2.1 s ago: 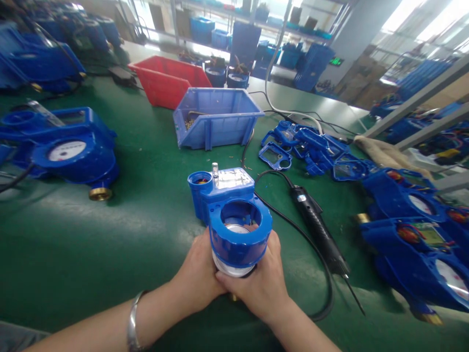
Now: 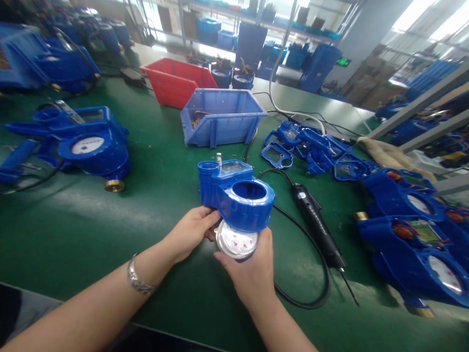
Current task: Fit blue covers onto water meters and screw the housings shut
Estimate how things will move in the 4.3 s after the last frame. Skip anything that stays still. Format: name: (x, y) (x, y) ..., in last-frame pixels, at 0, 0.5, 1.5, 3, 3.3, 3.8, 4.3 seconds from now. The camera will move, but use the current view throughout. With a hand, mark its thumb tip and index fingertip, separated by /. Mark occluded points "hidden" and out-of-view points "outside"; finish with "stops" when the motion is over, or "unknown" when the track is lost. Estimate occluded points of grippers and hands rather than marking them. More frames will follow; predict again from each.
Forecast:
blue water meter with covered display: (239, 208) (243, 205) (248, 202) (237, 206) stops
left hand: (226, 213)/(222, 223) (230, 211)/(218, 223) (233, 251)/(236, 210) (231, 264)/(233, 215) (227, 264)/(239, 219) (229, 260)/(238, 220) (229, 264)/(238, 219)
right hand: (224, 248)/(249, 220) (229, 245)/(247, 221) (240, 248)/(257, 218) (234, 260)/(253, 224) (234, 259)/(252, 223) (228, 264)/(245, 240) (237, 286)/(241, 275)

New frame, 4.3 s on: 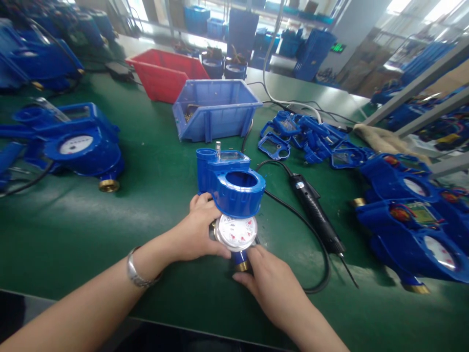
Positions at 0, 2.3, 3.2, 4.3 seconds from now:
left hand: (231, 256)/(237, 212) (226, 263)/(228, 218) (221, 261)/(223, 224) (231, 176)/(216, 154)
right hand: (240, 276)/(244, 266) (233, 276)/(243, 210) (209, 254)/(230, 218) (209, 254)/(242, 216)

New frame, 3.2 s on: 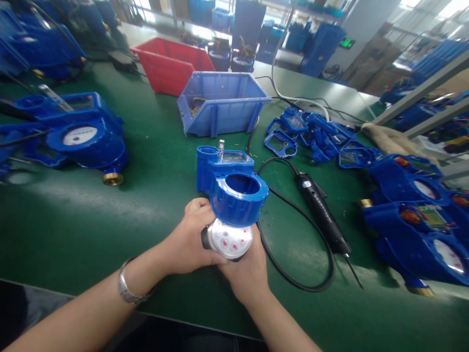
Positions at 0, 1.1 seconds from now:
left hand: (227, 259)/(229, 222) (241, 173)/(223, 150)
right hand: (215, 251)/(237, 216) (215, 251)/(249, 215)

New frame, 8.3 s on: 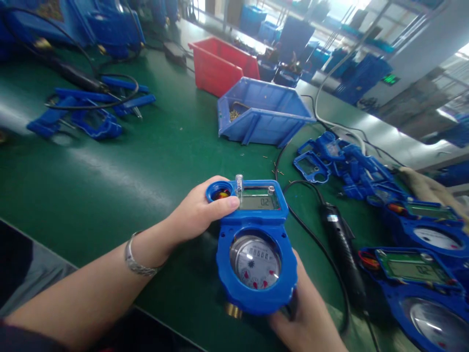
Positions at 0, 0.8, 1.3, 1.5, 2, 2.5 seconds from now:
blue water meter with covered display: (253, 244) (276, 258) (298, 269) (306, 265) (295, 268) (293, 268)
left hand: (243, 198)/(235, 194) (302, 231)/(278, 188) (274, 243)/(272, 238) (284, 233)/(274, 227) (286, 239)/(273, 223) (287, 242)/(274, 227)
right hand: (257, 279)/(263, 237) (268, 265)/(306, 219) (331, 279)/(316, 232) (344, 284)/(321, 246) (327, 292)/(305, 244) (325, 298)/(298, 246)

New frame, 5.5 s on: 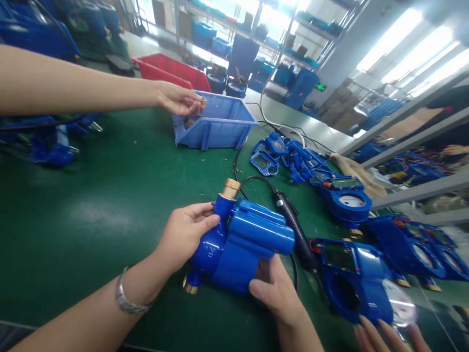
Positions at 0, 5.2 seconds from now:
blue water meter with exposed circuit board: (359, 282) (378, 297)
right hand: (248, 271)/(254, 231) (407, 292)/(392, 284)

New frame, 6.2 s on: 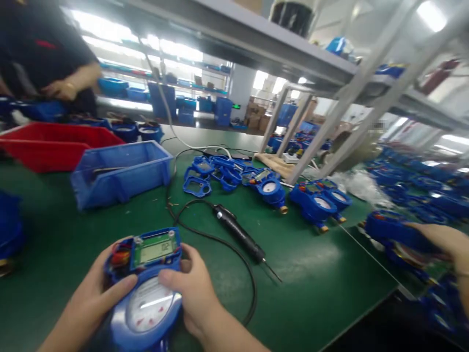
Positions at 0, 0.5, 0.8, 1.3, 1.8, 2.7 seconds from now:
blue plastic cover frame: (197, 184) (197, 184) (197, 184) (197, 184) (195, 184) (167, 218)
left hand: (139, 263)/(131, 242) (132, 266)/(127, 243) (131, 266)/(132, 241) (121, 277)/(105, 236) (168, 255)/(166, 238) (157, 224)/(143, 197)
right hand: (155, 280)/(176, 247) (156, 277)/(173, 242) (155, 277)/(173, 243) (202, 217)/(213, 202) (201, 184)/(206, 181) (178, 205)/(172, 195)

